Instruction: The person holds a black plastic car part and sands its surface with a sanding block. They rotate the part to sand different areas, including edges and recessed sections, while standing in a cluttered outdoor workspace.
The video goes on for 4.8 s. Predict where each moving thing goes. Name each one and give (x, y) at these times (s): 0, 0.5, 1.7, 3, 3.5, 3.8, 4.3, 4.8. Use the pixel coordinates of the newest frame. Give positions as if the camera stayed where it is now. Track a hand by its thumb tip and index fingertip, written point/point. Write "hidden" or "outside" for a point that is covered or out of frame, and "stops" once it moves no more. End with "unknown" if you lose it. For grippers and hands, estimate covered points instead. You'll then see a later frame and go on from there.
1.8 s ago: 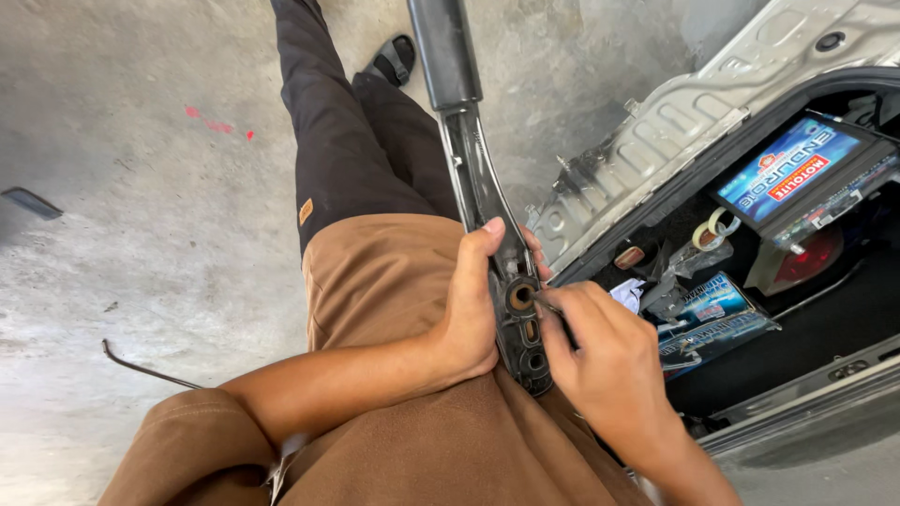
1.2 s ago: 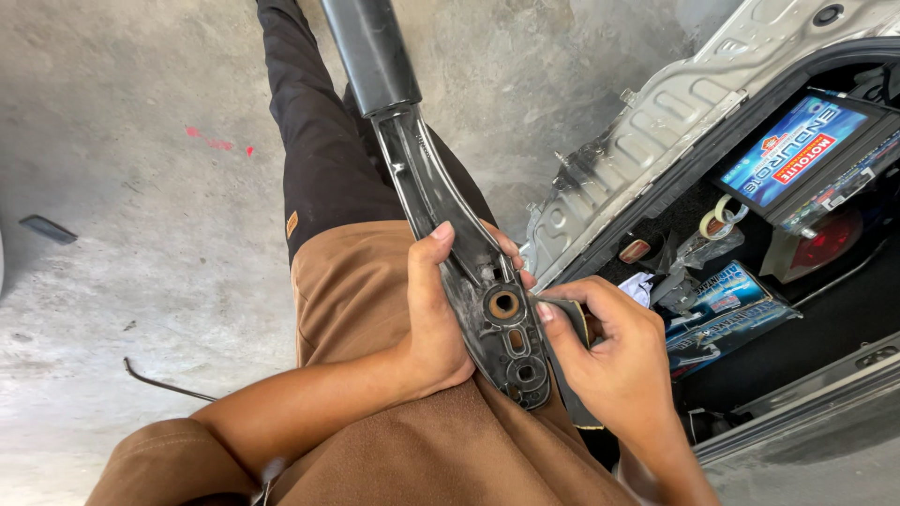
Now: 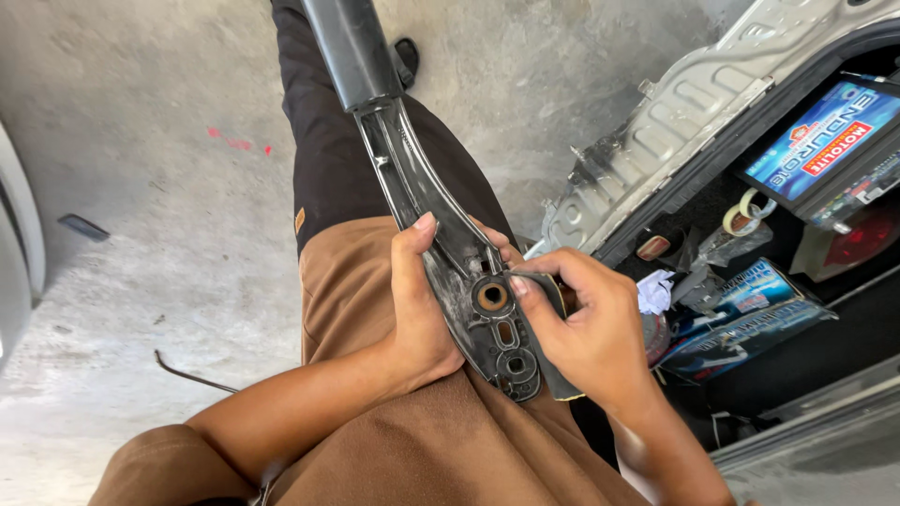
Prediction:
long black plastic car part: (413, 186) (395, 178) (403, 172) (361, 169) (345, 177) (342, 179) (336, 176) (332, 177)
dark grey sandpaper block: (546, 323) (548, 360) (572, 367) (494, 320) (486, 341) (484, 359) (484, 338) (479, 344)
left hand: (421, 219)/(490, 238) (387, 198)/(466, 223) (357, 177)/(474, 209) (316, 174)/(422, 207) (295, 181)/(409, 215) (287, 178)/(406, 215) (282, 175)/(403, 214) (267, 171)/(398, 208)
right hand: (525, 293)/(528, 282) (522, 304)/(518, 294) (589, 343)/(566, 291) (485, 296)/(485, 293) (471, 297)/(467, 292) (471, 305)/(470, 297) (485, 317)/(481, 307) (479, 296)/(480, 286)

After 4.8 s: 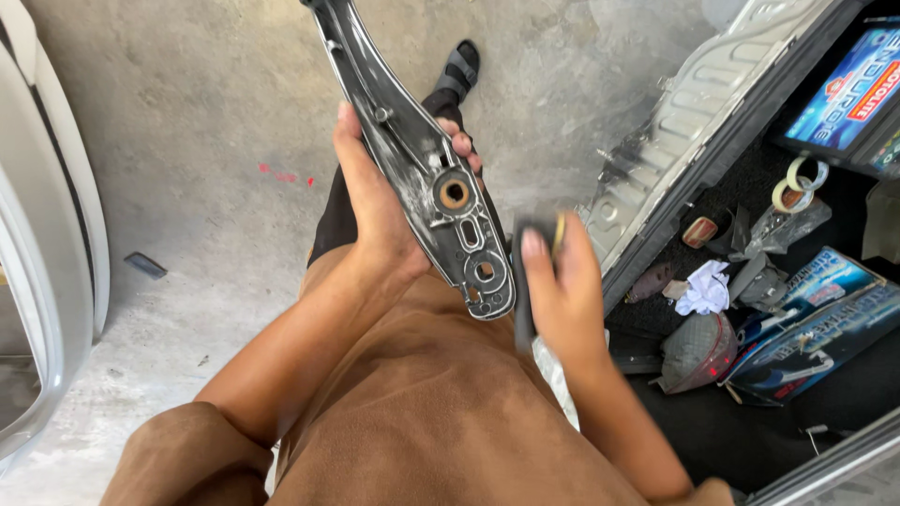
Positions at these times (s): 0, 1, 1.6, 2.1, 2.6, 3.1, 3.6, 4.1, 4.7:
long black plastic car part: (387, 101) (383, 107) (405, 102) (413, 90) (419, 92) (419, 89) (406, 87) (402, 89) (420, 83)
dark grey sandpaper block: (529, 274) (528, 262) (533, 295) (530, 305) (517, 289) (512, 274) (551, 310) (531, 300) (524, 286)
left hand: (332, 99)/(445, 128) (331, 111)/(447, 136) (355, 105)/(462, 132) (361, 90)/(467, 120) (367, 86)/(472, 112) (366, 88)/(473, 116) (354, 84)/(464, 117) (349, 88)/(463, 121) (368, 84)/(479, 116)
right hand: (525, 220)/(525, 217) (521, 233)/(524, 229) (536, 268)/(549, 254) (525, 277)/(539, 259) (508, 281)/(549, 221) (507, 276)/(548, 209) (549, 306)/(602, 244) (521, 296)/(566, 237) (518, 293)/(562, 245)

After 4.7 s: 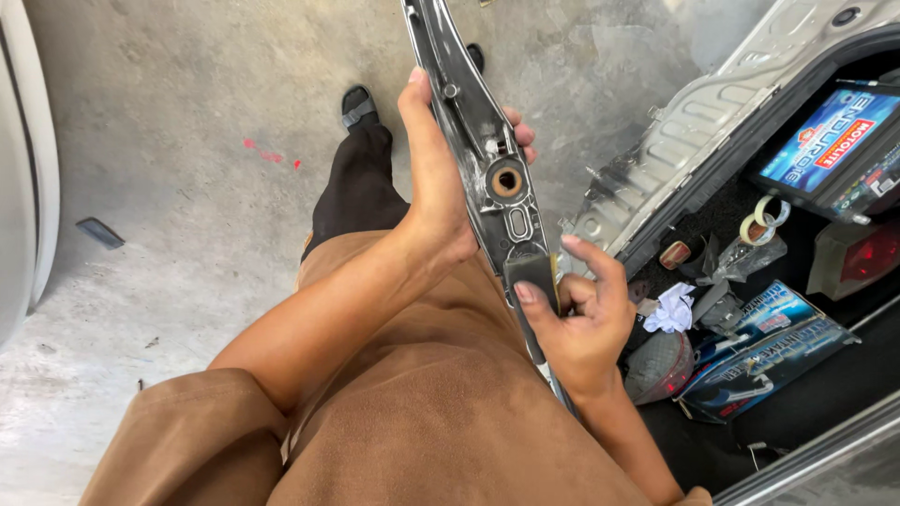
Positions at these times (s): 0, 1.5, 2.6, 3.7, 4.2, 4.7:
long black plastic car part: (458, 79) (425, 72) (401, 86) (457, 110) (472, 117) (447, 128)
dark grey sandpaper block: (530, 288) (516, 227) (559, 221) (514, 113) (513, 94) (568, 107)
left hand: (408, 72)/(509, 119) (370, 56)/(479, 108) (347, 78)/(460, 125) (426, 125)/(504, 144) (444, 131)/(505, 143) (406, 144)/(499, 164)
right hand: (524, 295)/(570, 252) (499, 196)/(534, 121) (555, 190)/(586, 140) (496, 100)/(517, 113) (491, 77)/(518, 88) (571, 61)/(559, 68)

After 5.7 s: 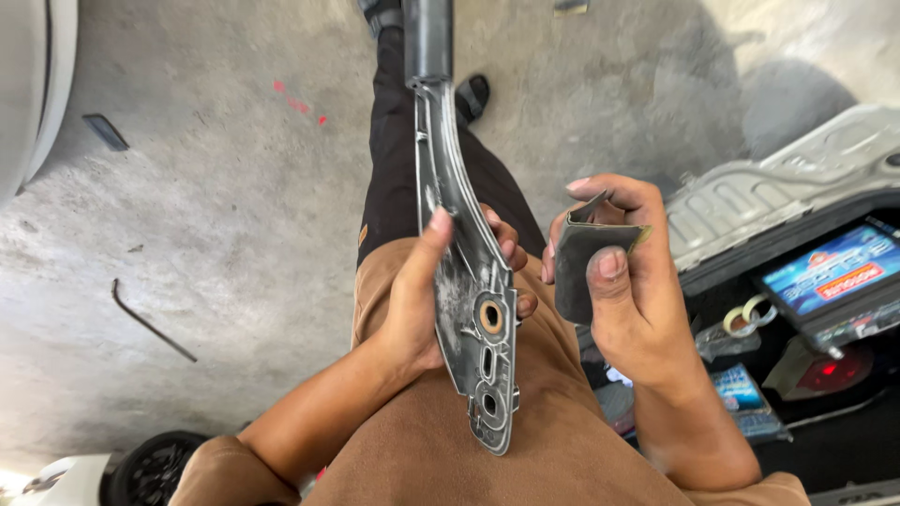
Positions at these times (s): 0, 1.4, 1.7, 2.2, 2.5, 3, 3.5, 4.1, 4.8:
long black plastic car part: (449, 194) (453, 180) (452, 181) (446, 196) (442, 194) (445, 193) (441, 192) (422, 92) (156, 2)
dark grey sandpaper block: (585, 264) (482, 287) (496, 291) (480, 285) (471, 290) (477, 305) (475, 278) outside outside
left hand: (429, 207)/(493, 225) (460, 206)/(494, 221) (459, 214)/(492, 231) (458, 229)/(487, 250) (453, 228)/(484, 253) (455, 228)/(488, 245) (452, 225)/(484, 242) (450, 116)/(482, 126) outside
right hand: (610, 270)/(580, 204) (497, 306)/(504, 262) (506, 302)/(518, 266) (481, 300)/(507, 264) (480, 304)/(501, 266) (485, 313)/(501, 272) (478, 296)/(495, 265) outside outside

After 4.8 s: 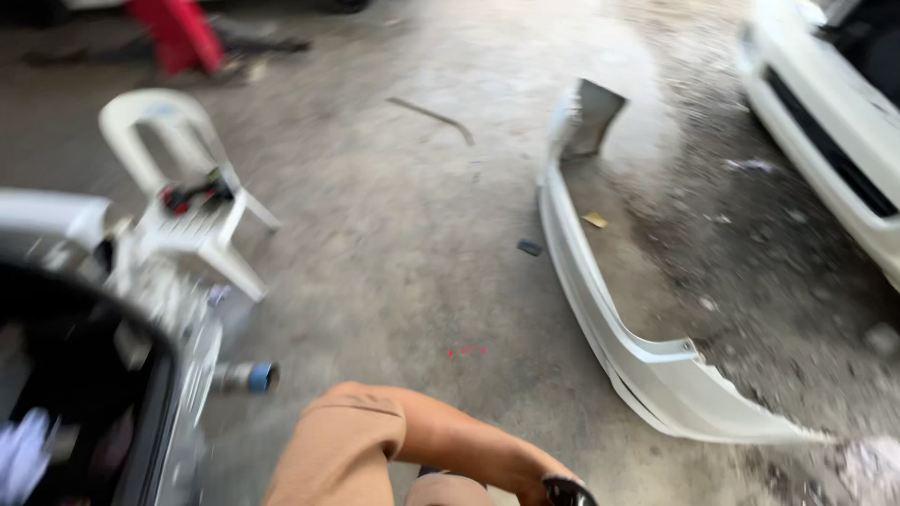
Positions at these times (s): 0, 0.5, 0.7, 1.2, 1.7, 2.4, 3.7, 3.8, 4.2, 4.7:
long black plastic car part: (568, 493) outside outside outside outside hidden hidden hidden outside outside
left hand: (625, 487)/(621, 504) outside outside outside unknown
right hand: (608, 471)/(629, 469) outside outside outside outside outside outside outside outside outside

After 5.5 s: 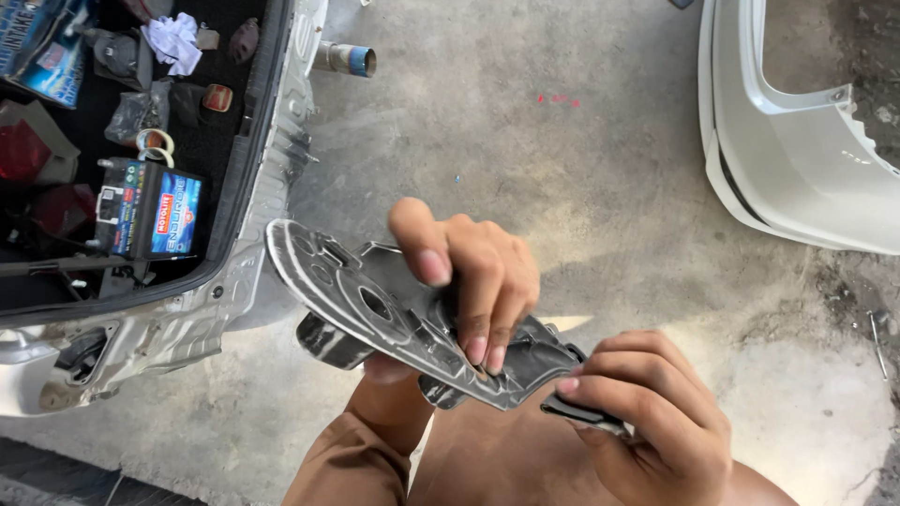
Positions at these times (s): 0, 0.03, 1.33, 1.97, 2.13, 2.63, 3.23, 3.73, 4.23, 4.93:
long black plastic car part: (523, 365) (525, 359) (484, 345) (488, 366) (490, 369) (485, 361) (483, 315) (510, 319) (484, 252) (488, 211)
dark grey sandpaper block: (579, 410) (577, 408) (494, 413) (531, 432) (497, 433) (508, 434) (532, 390) (534, 393) (517, 333) (502, 293)
left hand: (381, 335)/(437, 283) (375, 342)/(432, 272) (364, 304)/(416, 296) (383, 319)/(401, 318) (389, 326)/(401, 326) (391, 275)/(428, 283) (483, 350)/(396, 258) (487, 342)/(422, 250) (481, 282)/(448, 190) (459, 230)/(441, 152)
right hand: (565, 409)/(576, 378) (565, 407)/(573, 374) (506, 410)/(505, 366) (539, 424)/(534, 386) (495, 440)/(497, 394) (486, 421)/(498, 384) (512, 380)/(525, 360) (516, 376)/(517, 345) (520, 318)/(512, 298) (511, 293)/(498, 258)

